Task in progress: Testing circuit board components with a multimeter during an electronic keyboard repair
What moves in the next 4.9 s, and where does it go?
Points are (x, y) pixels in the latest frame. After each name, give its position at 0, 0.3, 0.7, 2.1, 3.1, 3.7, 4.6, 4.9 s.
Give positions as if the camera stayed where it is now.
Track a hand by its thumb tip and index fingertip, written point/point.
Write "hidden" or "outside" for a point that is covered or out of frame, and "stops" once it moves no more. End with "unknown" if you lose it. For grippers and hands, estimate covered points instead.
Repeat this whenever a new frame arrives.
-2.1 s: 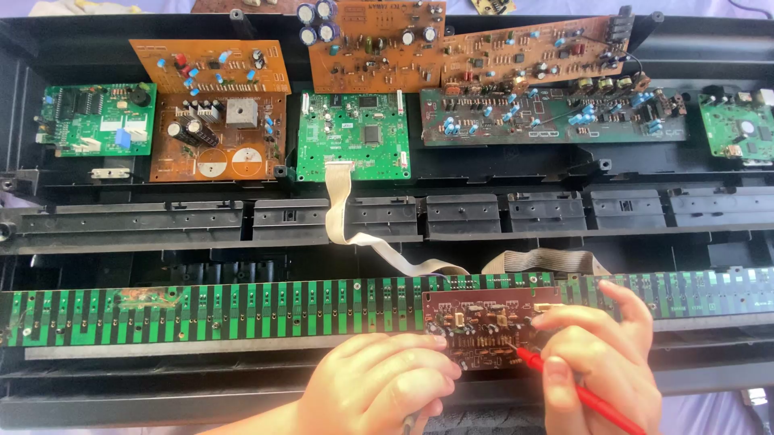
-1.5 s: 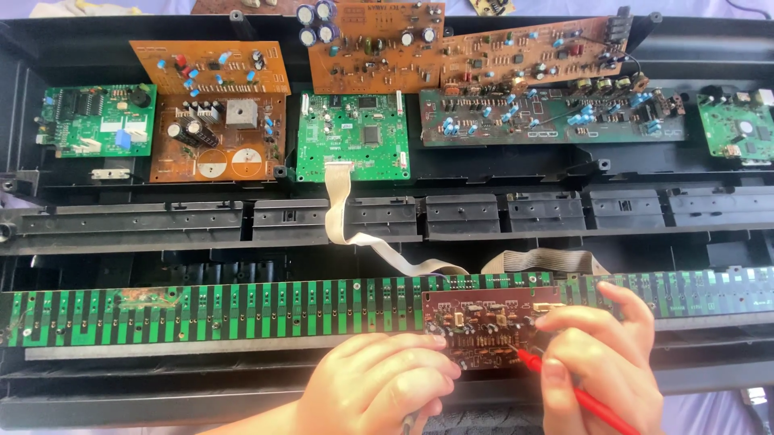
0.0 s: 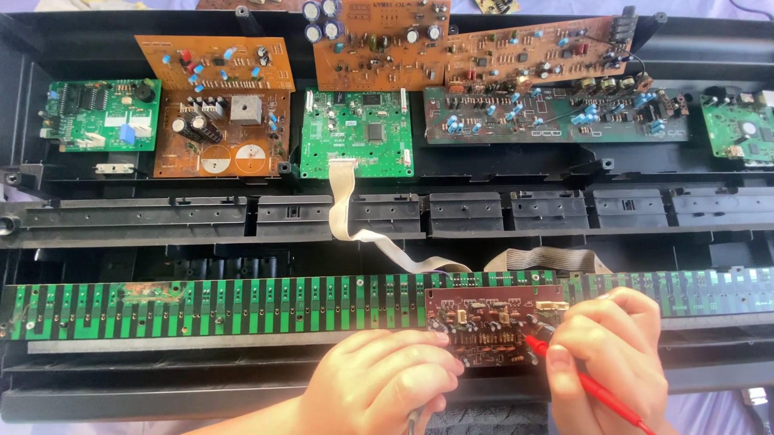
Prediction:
red multimeter probe: (582, 379) (580, 383) (573, 402) (579, 376) (541, 404) (529, 401) (530, 403) (534, 405)
black multimeter probe: (414, 416) (413, 417) (412, 418) (414, 417) hidden (415, 403) (409, 373) (407, 379)
left hand: (448, 386)/(444, 378) (448, 387)/(443, 378) (447, 387)/(445, 377) (447, 384)/(443, 378) (453, 422)/(458, 409) (446, 388)/(452, 377) (435, 374)/(441, 366) (436, 377)/(440, 369)
right hand: (548, 349)/(548, 360) (547, 361)/(547, 367) (532, 370)/(536, 380) (547, 345)/(549, 367) (506, 385)/(518, 394) (491, 391)/(509, 389) (488, 397)/(500, 390) (493, 397)/(499, 394)

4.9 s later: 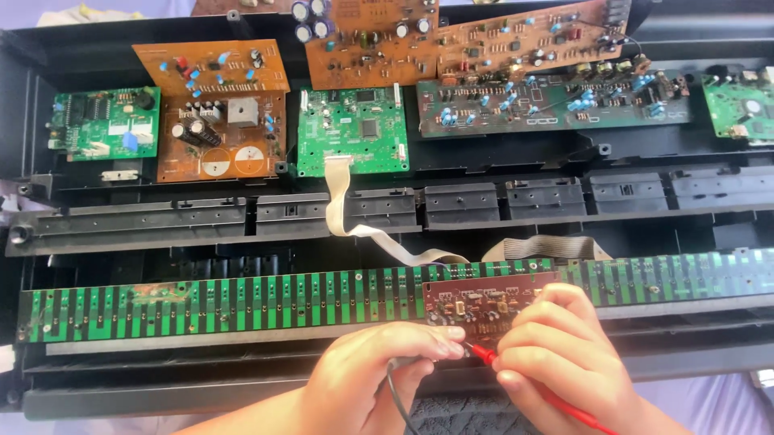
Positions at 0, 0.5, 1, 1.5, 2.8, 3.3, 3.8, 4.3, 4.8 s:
black multimeter probe: (404, 361) (409, 348) (393, 353) (390, 350) (397, 374) (403, 392) (402, 396) (397, 416) outside
left hand: (432, 359)/(436, 352) (429, 353)/(437, 342) (418, 356)/(422, 348) (412, 359)/(419, 352) (420, 388)/(434, 385) (423, 401)/(447, 393) (425, 408)/(443, 402) (421, 420)/(435, 414) (434, 417)/(440, 392)
right hand: (492, 380)/(497, 377) (487, 388)/(489, 377) (481, 374)/(483, 369) (490, 361)/(493, 367) (495, 352)/(498, 357) (494, 353)/(497, 361) (496, 352)/(500, 363) (493, 354)/(495, 365) (492, 360)/(495, 376)

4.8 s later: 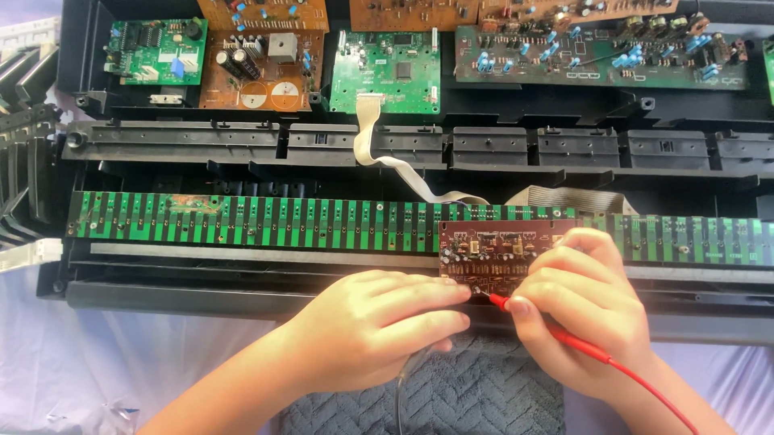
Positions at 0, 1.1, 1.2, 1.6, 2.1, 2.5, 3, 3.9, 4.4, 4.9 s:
red multimeter probe: (548, 329) (543, 337) (544, 335) (551, 327) (551, 322) (565, 330) (562, 326) (574, 320) (562, 328) (566, 328)
black multimeter probe: (415, 359) (408, 371) (409, 370) (406, 366) stops
left hand: (447, 345)/(456, 320) (436, 358)/(461, 328) (438, 355)/(463, 329) (432, 349)/(460, 327) (432, 355)/(458, 331) stops
right hand: (511, 297)/(512, 314) (505, 312)/(507, 320) (505, 311)/(507, 319) (512, 297)/(515, 314) (515, 294)/(514, 307) (530, 292)/(530, 317) (530, 287)/(528, 309) (546, 280)/(538, 313) (530, 293)/(530, 315) (536, 289)/(536, 314)

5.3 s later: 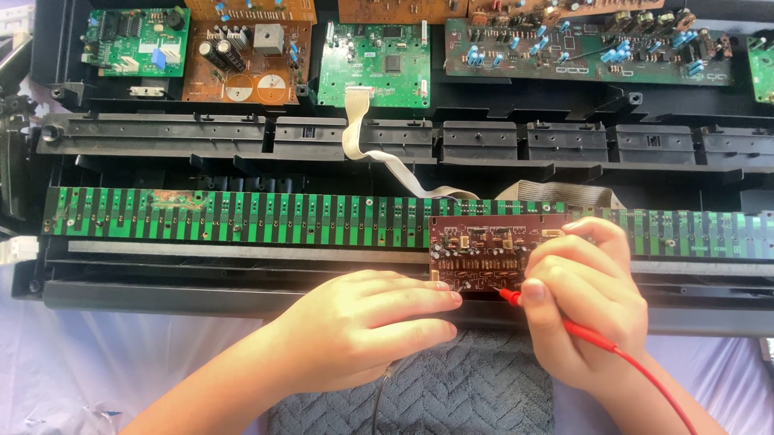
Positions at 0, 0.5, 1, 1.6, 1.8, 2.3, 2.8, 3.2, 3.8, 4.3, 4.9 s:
red multimeter probe: (556, 320) (581, 327) (574, 314) (571, 319) (581, 319) (577, 326) (582, 310) (592, 302) (592, 307) (574, 318) (562, 319)
right hand: (529, 282)/(524, 306) (558, 283)/(547, 311) (551, 270)/(541, 302) (546, 276)/(540, 304) (557, 273)/(547, 303) (552, 277)/(554, 314) (560, 268)/(551, 295) (565, 261)/(561, 291) (567, 265)/(563, 294) (539, 267)/(546, 302) (520, 280)/(531, 306)

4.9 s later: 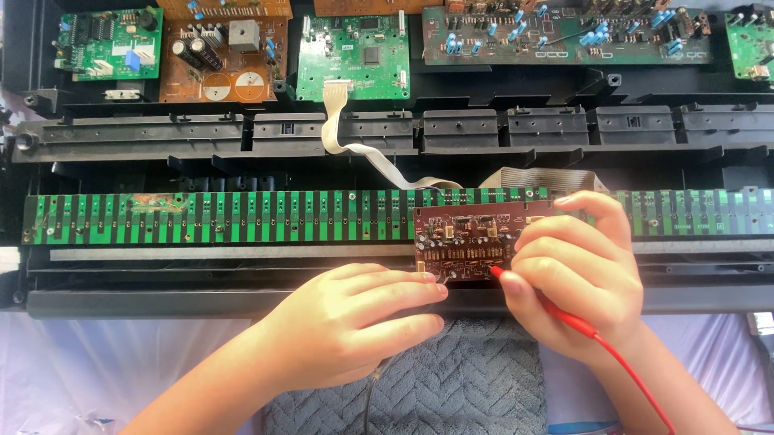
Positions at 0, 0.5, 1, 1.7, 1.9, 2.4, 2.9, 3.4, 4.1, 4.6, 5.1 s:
red multimeter probe: (542, 303) (531, 303) (534, 303) (519, 304) (519, 303) (520, 301) (525, 303) (527, 305) (541, 296) (553, 290) (560, 283)
black multimeter probe: (381, 364) (383, 365) (384, 365) (387, 341) (386, 339) (380, 330) (382, 329) (374, 323) (378, 322) stops
left hand: (411, 339)/(432, 321) (415, 339)/(433, 321) (414, 337)/(434, 319) (421, 327)/(433, 300) (421, 326)/(433, 299) (413, 313)/(426, 291) (415, 316)/(426, 293) (411, 314)/(422, 290) stops
right hand: (500, 266)/(512, 292) (482, 282)/(500, 292) (484, 283)/(501, 290) (465, 302)/(486, 295) (466, 306)/(484, 294) (469, 300)/(487, 291) (477, 291)/(491, 295) (477, 294)/(496, 297) (497, 270)/(515, 290) (516, 254)/(529, 286) (529, 242)/(533, 276)

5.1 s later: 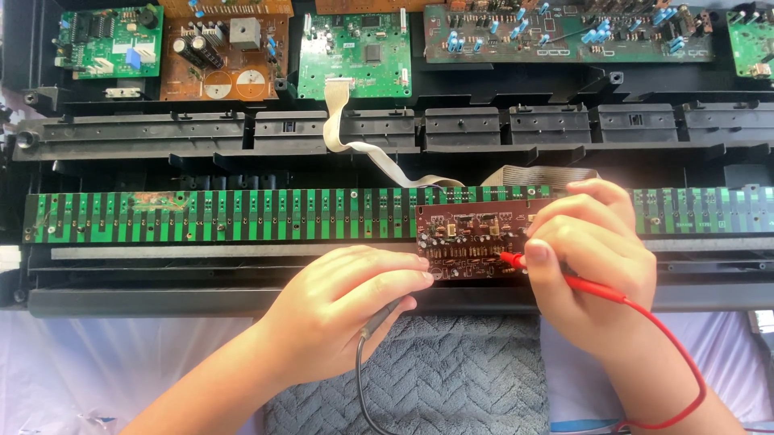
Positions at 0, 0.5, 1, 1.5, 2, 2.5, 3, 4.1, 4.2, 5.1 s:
red multimeter probe: (561, 278) (563, 284) (566, 285) (568, 299) (563, 307) (564, 317) (558, 316) stops
black multimeter probe: (382, 315) (382, 327) (382, 331) (388, 333) (386, 320) (387, 329) (390, 336) (386, 333) (389, 335) (392, 354)
left hand: (408, 304)/(421, 280) (416, 311)/(424, 289) (419, 313)/(424, 290) (420, 314)/(428, 291) (417, 307)/(422, 283) (421, 309)/(425, 289) (423, 309)/(428, 293) (419, 308)/(427, 292) (419, 309)/(429, 293) (419, 318)/(429, 317)
right hand: (530, 237)/(534, 271) (528, 243)/(535, 278) (537, 245)/(535, 276) (529, 262)/(536, 289) (520, 272)/(535, 299) (522, 278)/(538, 304) (514, 282)/(534, 306) (521, 274)/(537, 300) stops

